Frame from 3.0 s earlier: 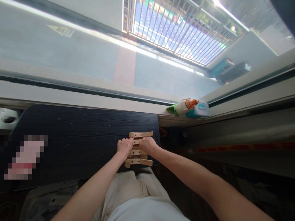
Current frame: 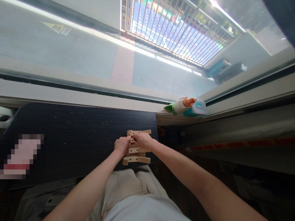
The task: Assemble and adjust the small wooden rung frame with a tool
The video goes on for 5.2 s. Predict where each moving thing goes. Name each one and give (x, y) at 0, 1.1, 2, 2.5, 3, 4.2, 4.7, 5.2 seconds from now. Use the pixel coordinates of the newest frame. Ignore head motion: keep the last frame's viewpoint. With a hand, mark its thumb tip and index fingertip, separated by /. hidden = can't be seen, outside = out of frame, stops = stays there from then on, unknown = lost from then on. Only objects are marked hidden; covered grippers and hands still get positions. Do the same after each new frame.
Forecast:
right hand: (135, 140)/(134, 140) (132, 142)/(132, 144) (135, 141)/(136, 139) (137, 142)/(138, 144) (135, 142)/(137, 139) (139, 140)/(141, 142) (138, 142)/(139, 143) (137, 142)/(137, 144)

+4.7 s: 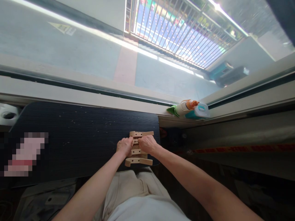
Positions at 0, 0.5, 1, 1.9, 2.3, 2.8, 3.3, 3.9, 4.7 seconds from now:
small metal hex key: (137, 141) (137, 140) (137, 140) hidden hidden hidden (146, 139) (144, 140) (143, 140)
right hand: (140, 143)/(141, 145) (140, 144)/(139, 146) (140, 144)/(141, 145) (136, 141)/(138, 140) (135, 144)/(135, 145) (139, 144)/(138, 144) (150, 143)/(148, 143) (147, 142)/(148, 143) (144, 141)/(145, 142)

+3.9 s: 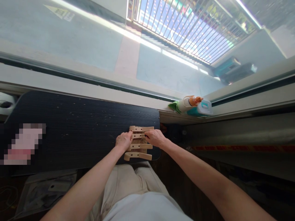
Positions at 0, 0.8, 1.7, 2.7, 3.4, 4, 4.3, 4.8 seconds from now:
right hand: (147, 137)/(148, 138) (144, 136)/(145, 138) (143, 136)/(146, 135) (144, 138)/(145, 141) (144, 141)/(144, 143) (145, 138)/(144, 139) (142, 141)/(142, 143) (144, 138)/(145, 136)

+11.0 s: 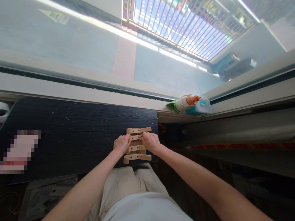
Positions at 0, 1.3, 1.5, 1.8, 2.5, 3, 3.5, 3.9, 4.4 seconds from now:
small metal hex key: (142, 137) (134, 138) (135, 138) (133, 137) (133, 136) (134, 137) (133, 137) hidden hidden
right hand: (144, 136)/(145, 137) (137, 139)/(139, 142) (138, 137)/(140, 140) (136, 138)/(136, 140) (135, 136)/(136, 138) (137, 138)/(137, 139) (137, 139)/(135, 139) (133, 139)/(134, 141) (134, 140)/(133, 142)

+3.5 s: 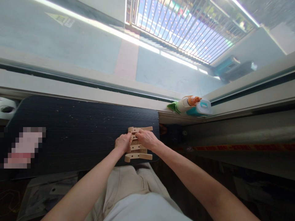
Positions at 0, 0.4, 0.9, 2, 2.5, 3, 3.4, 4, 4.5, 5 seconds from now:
right hand: (139, 137)/(137, 138) (135, 137)/(136, 139) (135, 139)/(134, 140) (140, 139)/(143, 142) (137, 137)/(138, 139) (140, 138)/(139, 140) (139, 137)/(142, 139) (139, 137)/(140, 139) (140, 138)/(140, 141) (141, 136)/(143, 137)

